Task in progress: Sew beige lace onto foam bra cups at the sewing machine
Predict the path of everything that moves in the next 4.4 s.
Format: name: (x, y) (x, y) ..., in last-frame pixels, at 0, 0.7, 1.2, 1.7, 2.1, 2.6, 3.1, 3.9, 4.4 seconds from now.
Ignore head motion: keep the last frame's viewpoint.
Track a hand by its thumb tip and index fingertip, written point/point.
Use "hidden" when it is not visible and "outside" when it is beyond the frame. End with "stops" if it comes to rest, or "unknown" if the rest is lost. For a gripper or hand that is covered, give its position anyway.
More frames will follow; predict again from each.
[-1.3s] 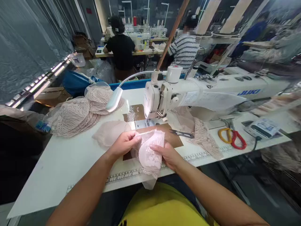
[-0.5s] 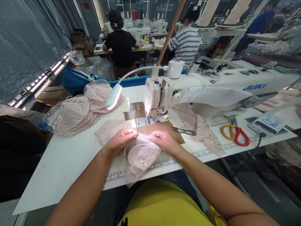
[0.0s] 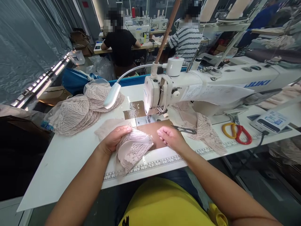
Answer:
foam bra cup with beige lace: (134, 149) (137, 153) (138, 154) (138, 154) (137, 151) (122, 161) (125, 157) (141, 138) (142, 140)
beige bra cup with sheer mesh edge: (110, 129) (110, 129) (110, 129) (110, 129) (110, 129) (110, 129) (110, 129) (110, 129) (128, 114)
left hand: (132, 128)/(130, 134) (140, 135)/(140, 131) (140, 134)/(138, 138) (140, 135)/(136, 140) (139, 133)/(135, 138) (131, 141)/(130, 144) (134, 137)/(133, 139) (144, 119)/(142, 120) (125, 119)/(124, 119)
right hand: (158, 131)/(161, 137) (144, 133)/(145, 137) (145, 132)/(145, 135) (148, 128)/(148, 134) (168, 141)/(170, 149) (153, 158)/(144, 151) unknown

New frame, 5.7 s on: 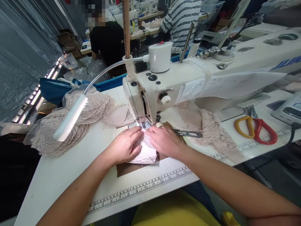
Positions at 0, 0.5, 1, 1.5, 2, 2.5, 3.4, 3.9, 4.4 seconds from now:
foam bra cup with beige lace: (142, 148) (140, 144) (137, 141) (130, 141) (130, 144) (130, 143) (133, 143) (134, 146) (134, 146)
left hand: (140, 145)/(145, 134) (135, 140)/(144, 128) (131, 146)/(133, 138) (112, 140)/(111, 141) (130, 138)/(129, 135) (129, 140)/(130, 139) (130, 136)/(135, 134) (142, 140)/(147, 135) (141, 138)/(146, 131)
right hand: (151, 137)/(148, 136) (150, 135)/(148, 134) (150, 146)/(146, 146) (148, 155)/(144, 152) (148, 148)/(145, 147) (153, 137)/(149, 138) (152, 144)/(146, 145) (152, 136)/(145, 133) (153, 134)/(147, 132)

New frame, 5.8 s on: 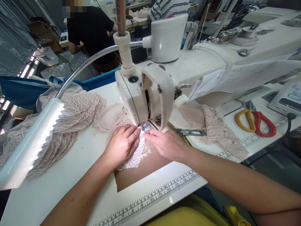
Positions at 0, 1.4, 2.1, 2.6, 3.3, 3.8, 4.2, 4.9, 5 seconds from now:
foam bra cup with beige lace: (133, 148) (134, 146) (129, 143) (132, 144) (127, 138) (126, 137) (125, 137) (128, 146) (128, 146)
left hand: (139, 140)/(141, 132) (141, 146)/(144, 135) (142, 149)/(146, 137) (140, 143)/(144, 135) (136, 140)/(143, 134) (136, 138)/(141, 131) (135, 138)/(140, 130) (144, 150)/(146, 142) (146, 151)/(148, 141)
right hand: (154, 139)/(145, 137) (156, 141)/(148, 141) (157, 146)/(148, 146) (157, 148)/(152, 150) (156, 138)/(146, 135) (154, 137)/(146, 135) (154, 137)/(146, 135) (156, 139)/(149, 138) (155, 141)/(150, 141)

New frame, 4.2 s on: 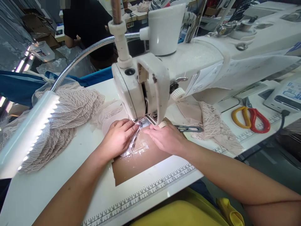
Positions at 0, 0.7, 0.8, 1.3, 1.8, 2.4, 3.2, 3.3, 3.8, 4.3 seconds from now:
foam bra cup with beige lace: (123, 133) (126, 142) (126, 142) (125, 141) (126, 143) (127, 142) (128, 143) (128, 142) (126, 139) (124, 133)
left hand: (133, 134)/(138, 126) (142, 145)/(144, 137) (143, 146)/(146, 137) (143, 142)/(143, 139) (142, 139)/(140, 142) (148, 154)/(141, 145) (143, 148)/(144, 134) (142, 146)/(143, 132) (141, 144)/(142, 131) (137, 139)/(142, 132)
right hand: (152, 133)/(144, 131) (154, 134)/(147, 134) (153, 137)/(147, 137) (153, 141)/(150, 143) (154, 140)/(149, 141) (153, 139)/(149, 140) (151, 146)/(155, 149) (150, 146)/(154, 149) (149, 144)/(151, 147) (149, 142)/(151, 143)

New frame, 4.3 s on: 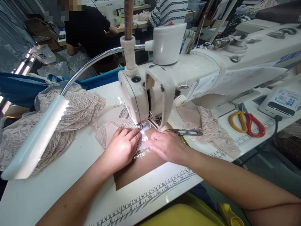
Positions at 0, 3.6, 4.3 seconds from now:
foam bra cup with beige lace: (126, 136) hidden (139, 179)
dark metal thread snips: (186, 132) hidden (149, 140)
right hand: (149, 145)/(152, 146) (167, 146)/(168, 152) (141, 146)/(142, 151)

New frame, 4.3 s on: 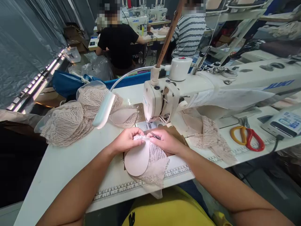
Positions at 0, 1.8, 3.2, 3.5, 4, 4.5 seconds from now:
foam bra cup with beige lace: (145, 162) (144, 148) (140, 144) (139, 142) (138, 135) (140, 158)
left hand: (145, 141)/(144, 138) (143, 127)/(146, 127) (149, 138)/(152, 130) (148, 137)/(151, 131) (146, 133)/(149, 125) (153, 164)/(153, 147)
right hand: (150, 138)/(150, 142) (158, 137)/(153, 137) (157, 137)/(153, 136) (158, 138)/(152, 135) (156, 137)/(151, 133) (152, 138)/(147, 134)

